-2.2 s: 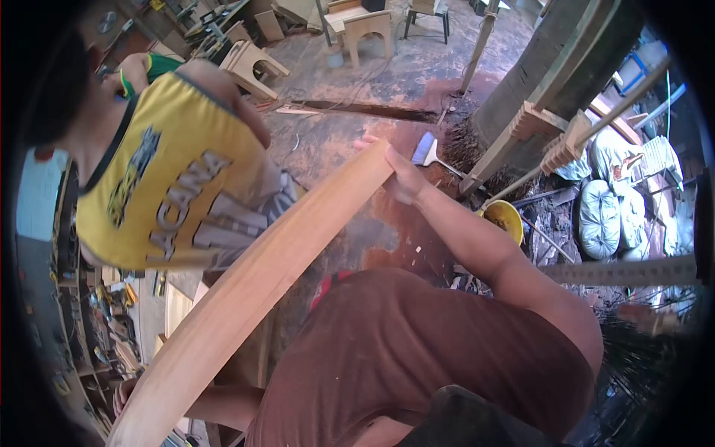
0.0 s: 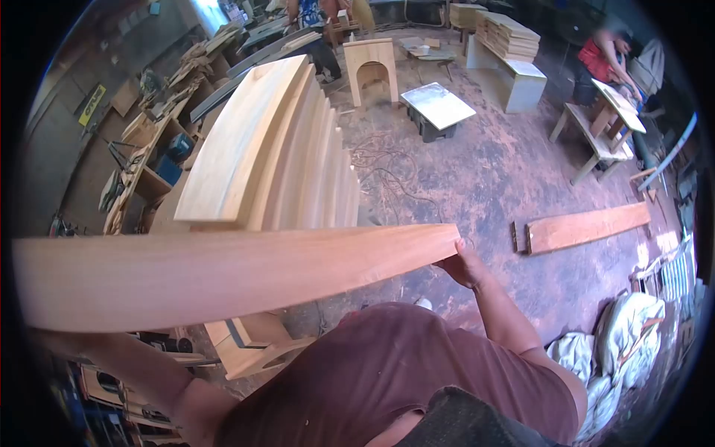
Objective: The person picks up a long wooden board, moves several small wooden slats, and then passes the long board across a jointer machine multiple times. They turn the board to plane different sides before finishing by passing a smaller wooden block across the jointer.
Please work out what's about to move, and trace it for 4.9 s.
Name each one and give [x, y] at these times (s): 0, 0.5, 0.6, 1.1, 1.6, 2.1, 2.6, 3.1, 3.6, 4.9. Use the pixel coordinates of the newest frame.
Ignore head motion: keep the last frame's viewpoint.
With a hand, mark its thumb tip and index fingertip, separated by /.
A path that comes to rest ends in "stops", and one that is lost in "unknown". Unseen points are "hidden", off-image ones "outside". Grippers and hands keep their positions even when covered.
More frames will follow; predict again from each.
long wooden board: [251, 274] [313, 95] [338, 53] [389, 7] [338, 47] [284, 59] [269, 60] [248, 70] [222, 80] [225, 80]
right hand: [460, 236]/[432, 230] [470, 126]/[447, 132] [479, 112]/[460, 117] [485, 79]/[476, 84] [448, 53]/[448, 60] [366, 42]/[369, 37] [320, 40]/[322, 35] [291, 53]/[295, 47] [263, 66]/[266, 63] [315, 60]/[317, 59]

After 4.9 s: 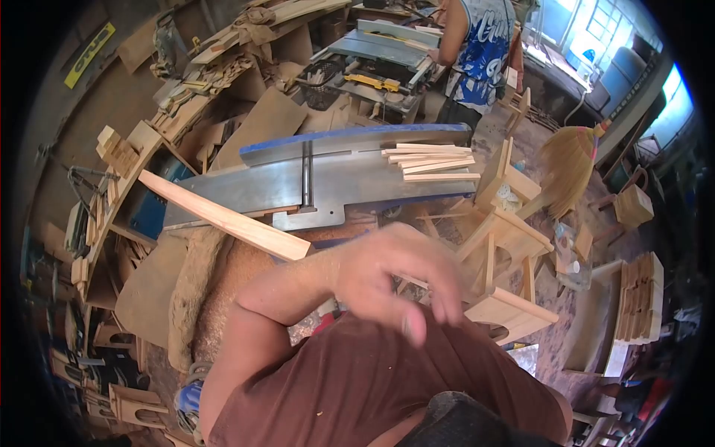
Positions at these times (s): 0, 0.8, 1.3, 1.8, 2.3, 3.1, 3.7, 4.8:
bundle of small wooden slats: [432, 161] [432, 161] [426, 162] [422, 172] [422, 170] [405, 178] [385, 135] [382, 136]
left hand: [416, 330]/[429, 313] [302, 240]/[301, 238] [305, 234]/[304, 231] [351, 207]/[349, 203] [359, 192]/[358, 190] [405, 170]/[405, 175] [382, 121]/[388, 123] [383, 121]/[387, 123]
right hand: [421, 306]/[429, 284] [417, 265]/[422, 240] [444, 174]/[436, 142] [442, 179]/[431, 147] [443, 183]/[429, 150] [412, 175]/[399, 161] [394, 133]/[392, 119] [398, 143]/[393, 115]

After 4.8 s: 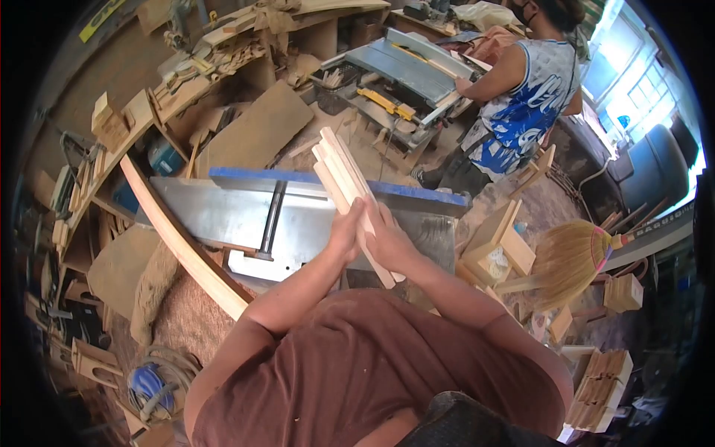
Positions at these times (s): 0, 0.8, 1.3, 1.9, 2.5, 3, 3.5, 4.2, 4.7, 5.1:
bundle of small wooden slats: [357, 207] [347, 194] [375, 215] [418, 219] [318, 226] [247, 242] [231, 237] stops
left hand: [358, 196]/[366, 193] [365, 223]/[350, 194] [372, 200]/[377, 202] [423, 243]/[411, 227] [325, 235]/[324, 214] [250, 247]/[260, 226] [234, 243]/[246, 223] [226, 244]/[237, 226] [229, 244]/[242, 227] [232, 244]/[243, 226]
right hand: [368, 233]/[372, 193] [364, 250]/[376, 200] [376, 258]/[395, 213] [409, 289]/[437, 241] [326, 283]/[349, 226] [260, 295]/[277, 240] [240, 290]/[257, 237] unknown

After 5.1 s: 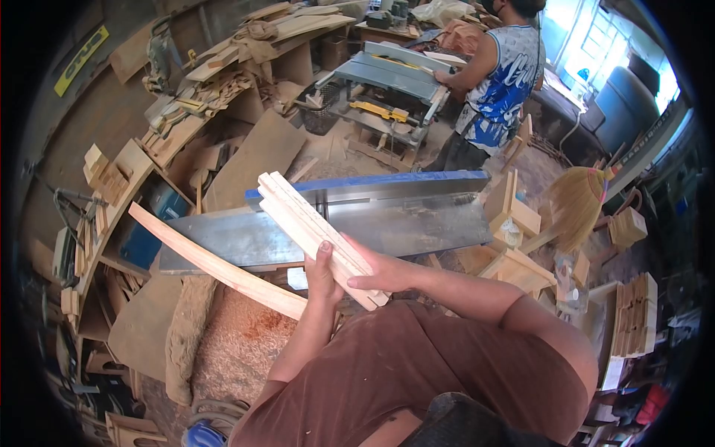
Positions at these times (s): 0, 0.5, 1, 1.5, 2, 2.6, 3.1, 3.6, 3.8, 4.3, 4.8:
bundle of small wooden slats: [321, 238] [328, 232] [334, 231] [332, 237] [330, 243] [318, 252] stops
left hand: [327, 240]/[322, 227] [334, 234]/[329, 220] [340, 232]/[336, 220] unknown
right hand: [349, 281]/[341, 230] [356, 276]/[349, 225] [361, 274]/[356, 225] unknown

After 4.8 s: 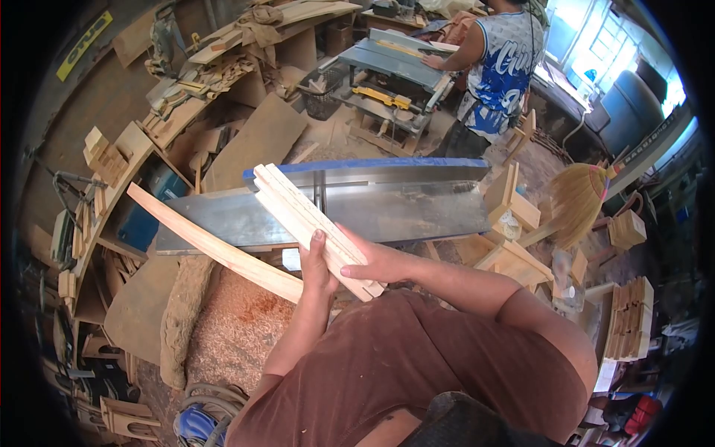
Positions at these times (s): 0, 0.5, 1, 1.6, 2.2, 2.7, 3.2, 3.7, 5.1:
bundle of small wooden slats: [315, 230] [314, 227] [312, 224] [335, 201] [366, 173] [398, 89] [407, 123] [426, 121] [517, 179]
left hand: [316, 228]/[319, 219] [316, 225]/[321, 217] [313, 222]/[317, 214] [332, 196]/[338, 190] [359, 163]/[374, 166] [386, 71]/[409, 78] [404, 108]/[411, 113] [426, 106]/[431, 110] [523, 178]/[512, 170]
right hand: [342, 270]/[338, 221] [341, 267]/[336, 219] [337, 263]/[329, 217] [353, 235]/[358, 195] [421, 186]/[414, 173] [506, 136]/[471, 114] [484, 143]/[475, 133] [480, 149]/[469, 140] [513, 194]/[521, 185]

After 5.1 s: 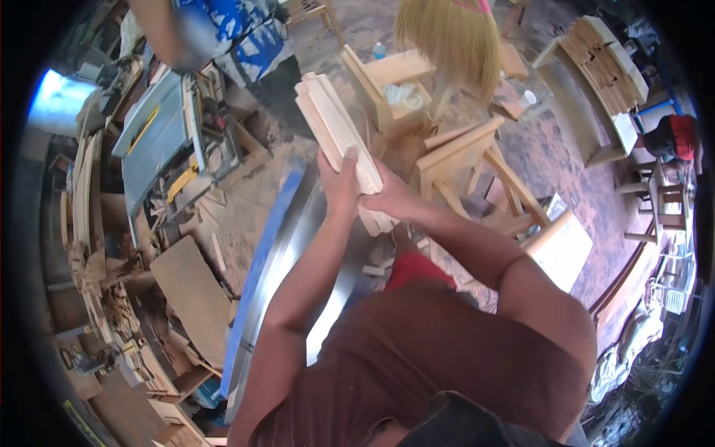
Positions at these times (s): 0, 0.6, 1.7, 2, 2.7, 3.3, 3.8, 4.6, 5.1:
long wooden board: [265, 437] [265, 437] [265, 437] [265, 437] [265, 437] [279, 433] [308, 444] [333, 398] [350, 295]
bundle of small wooden slats: [346, 151] [399, 75] [376, 71] [377, 72] hidden hidden hidden hidden hidden
left hand: [350, 148]/[330, 139] [397, 74]/[388, 78] [385, 73]/[382, 70] [394, 72]/[392, 69] [302, 431]/[288, 428] [341, 446]/[335, 444] [311, 428]/[308, 411] [307, 428]/[300, 407] [311, 347]/[318, 333]
right hand: [360, 200]/[359, 151] [398, 86]/[400, 80] [382, 85]/[383, 80] [389, 93]/[391, 88] [311, 307]/[293, 289] [324, 433]/[299, 437] [388, 416]/[351, 425] [459, 294]/[450, 262] [437, 137]/[448, 130]

